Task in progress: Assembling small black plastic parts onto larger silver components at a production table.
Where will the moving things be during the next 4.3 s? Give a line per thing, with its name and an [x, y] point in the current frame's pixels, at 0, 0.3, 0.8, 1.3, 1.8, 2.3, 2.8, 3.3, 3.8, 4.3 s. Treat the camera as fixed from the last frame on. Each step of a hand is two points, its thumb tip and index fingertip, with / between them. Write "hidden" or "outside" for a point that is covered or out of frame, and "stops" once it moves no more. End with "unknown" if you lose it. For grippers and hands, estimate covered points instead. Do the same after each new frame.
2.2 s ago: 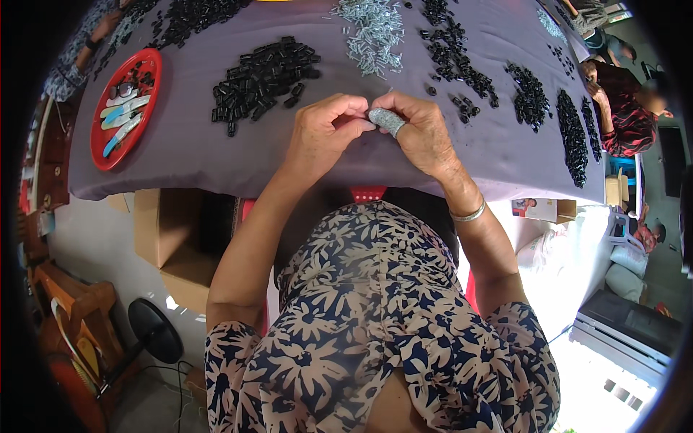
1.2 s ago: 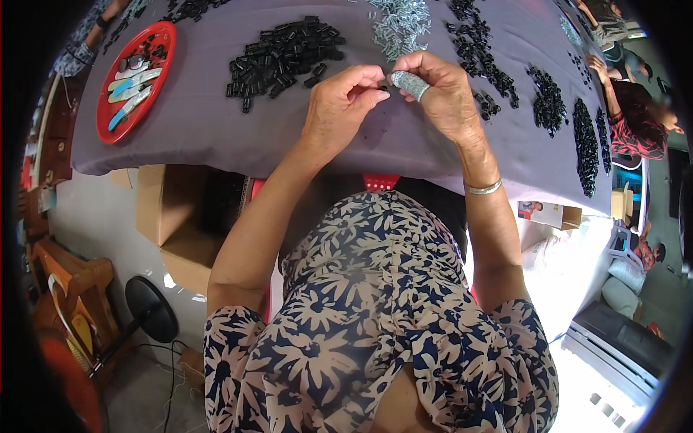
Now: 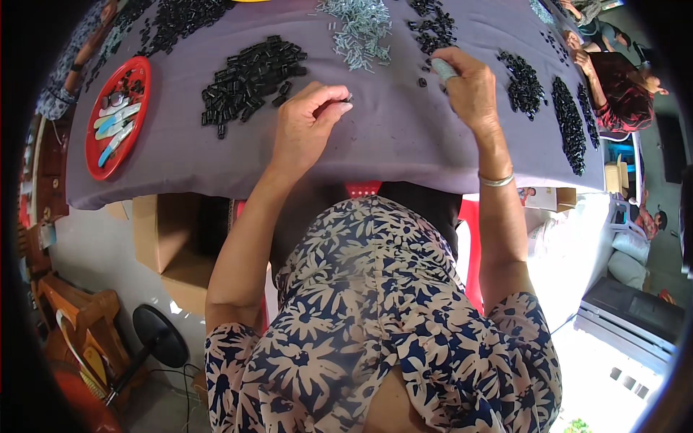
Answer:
small black plastic part: [348, 100] [348, 101] [350, 97] [353, 98] [352, 98] [354, 103] [361, 122] hidden hidden hidden
left hand: [345, 106]/[345, 94] [348, 107]/[348, 96] [350, 104]/[349, 91] [352, 107]/[348, 97] [352, 106]/[347, 96] [355, 109]/[349, 80] [362, 125]/[362, 89] [361, 131]/[359, 89] [361, 134]/[358, 91] [344, 119]/[343, 96]
right hand: [439, 66]/[432, 55] [425, 77]/[422, 69] [402, 88]/[398, 76] [366, 89]/[362, 79] [362, 93]/[360, 84] [379, 99]/[356, 91] [375, 119]/[365, 118] [362, 127]/[366, 122] [363, 124]/[362, 123] [413, 80]/[408, 80]

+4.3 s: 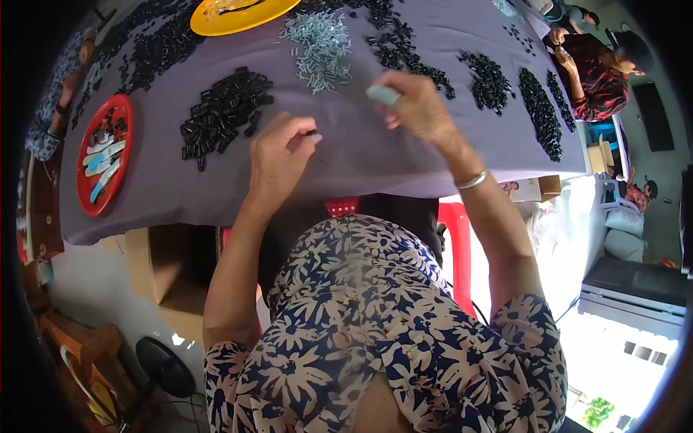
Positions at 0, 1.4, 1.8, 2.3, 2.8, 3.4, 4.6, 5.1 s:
left hand: [312, 140]/[309, 119] [324, 136]/[324, 124] [322, 133]/[322, 124] [326, 133]/[319, 125] [325, 134]/[319, 129] [323, 133]/[317, 127] [316, 137]/[316, 130] [324, 136]/[323, 126]
right hand: [374, 93]/[370, 94] [345, 99]/[338, 91] [344, 101]/[345, 95] [335, 122]/[322, 112] [349, 119]/[319, 115] [355, 122]/[321, 113] [401, 88]/[390, 75] [414, 106]/[392, 95]

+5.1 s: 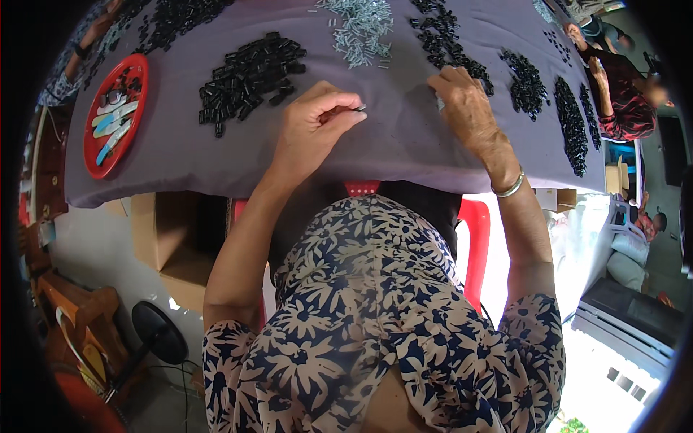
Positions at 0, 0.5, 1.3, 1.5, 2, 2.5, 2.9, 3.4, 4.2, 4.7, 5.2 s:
small black plastic part: [357, 109] [356, 104] [353, 104] [354, 106] [365, 122] hidden hidden hidden hidden hidden hidden
left hand: [358, 116]/[357, 105] [356, 112]/[349, 103] [356, 113]/[350, 104] [358, 115]/[350, 105] [373, 128]/[367, 97] [363, 134]/[371, 104] [373, 139]/[370, 104] [370, 140]/[372, 99] [310, 94]/[310, 87] [314, 93]/[315, 82] [325, 102]/[326, 94]
right hand: [452, 98]/[431, 83] [379, 96]/[369, 86] [367, 101]/[359, 88] [367, 105]/[359, 92] [376, 122]/[372, 113] [375, 131]/[369, 125] [372, 127]/[370, 126] [375, 122]/[368, 121] [421, 125]/[424, 116] [491, 90]/[486, 78] [473, 95]/[455, 85]

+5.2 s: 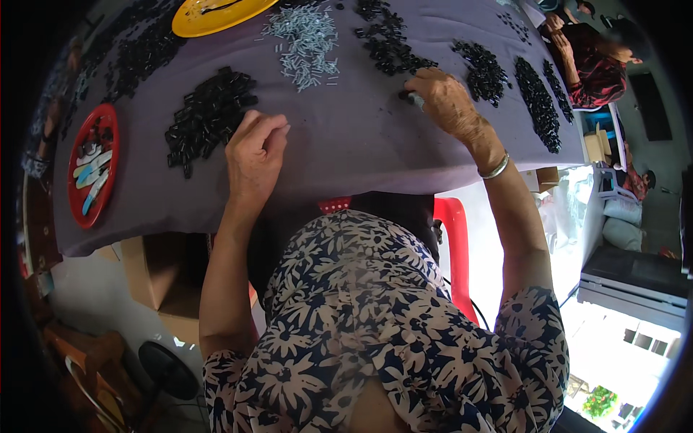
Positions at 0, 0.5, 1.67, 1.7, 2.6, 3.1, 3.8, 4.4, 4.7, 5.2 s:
left hand: [282, 128]/[281, 121] [317, 141]/[311, 123] [309, 130]/[304, 118] [309, 130]/[304, 118] [311, 133]/[299, 101] [313, 135]/[298, 97] [312, 135]/[301, 115] [302, 137]/[303, 127] [304, 137]/[306, 126] [312, 134]/[308, 123]
right hand: [430, 94]/[410, 87] [386, 105]/[385, 97] [341, 100]/[342, 94] [337, 103]/[338, 98] [324, 120]/[305, 113] [325, 122]/[303, 121] [355, 88]/[341, 81] [429, 95]/[425, 86] [416, 104]/[410, 94] [342, 119]/[333, 108]

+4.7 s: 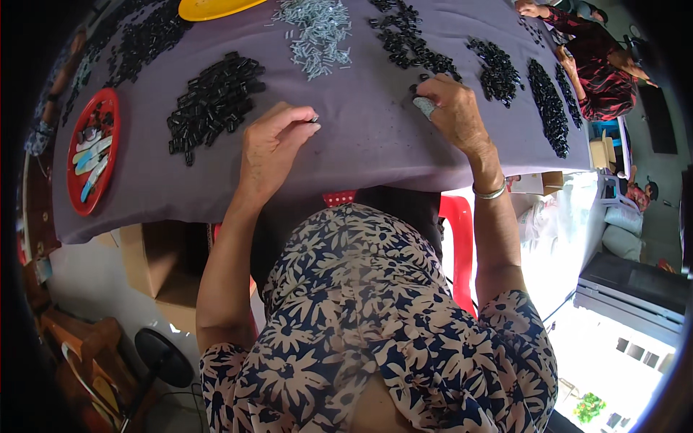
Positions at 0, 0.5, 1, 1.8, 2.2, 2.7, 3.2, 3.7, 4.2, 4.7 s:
pile of black plastic pieces: [212, 103] [212, 103] [212, 103] [212, 103] [212, 103] [212, 103] [212, 103] [216, 96] [192, 109] hidden
small black plastic cap: hidden [341, 108] [324, 113] hidden hidden hidden hidden hidden hidden hidden
left hand: [312, 128]/[314, 116] [320, 125]/[316, 113] [323, 124]/[317, 115] [325, 133]/[323, 112] [330, 132]/[321, 100] [332, 139]/[319, 100] [329, 128]/[322, 95] [230, 131]/[173, 102] [215, 128]/[170, 91] [162, 225]/[122, 206]
right hand: [427, 99]/[422, 89] [352, 111]/[343, 99] [351, 108]/[325, 101] [342, 128]/[336, 125] [335, 132]/[337, 127] [329, 132]/[338, 129] [328, 121]/[334, 121] [243, 118]/[243, 35] [195, 120]/[183, 82] [144, 225]/[124, 200]

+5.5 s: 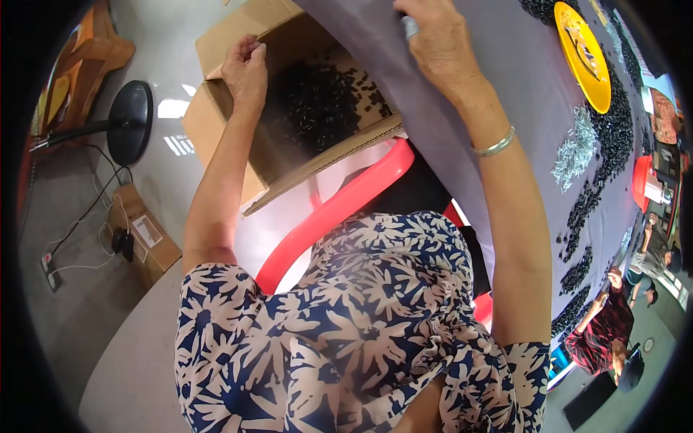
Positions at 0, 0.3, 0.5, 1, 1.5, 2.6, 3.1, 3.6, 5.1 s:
left hand: [263, 44]/[255, 37] [260, 51]/[254, 44] [269, 64]/[261, 59] [282, 116]/[274, 109] [287, 145]/[265, 133] [296, 129]/[279, 125] [335, 145]/[326, 132] [284, 108]/[260, 103] [246, 46]/[246, 46]
right hand: [403, 17]/[401, 6] [403, 53]/[410, 31] [472, 120]/[489, 98] [399, 75]/[405, 51] [456, 99]/[467, 81] [470, 98]/[480, 91] [473, 104]/[479, 93] [469, 101]/[481, 97] [500, 140]/[507, 126]

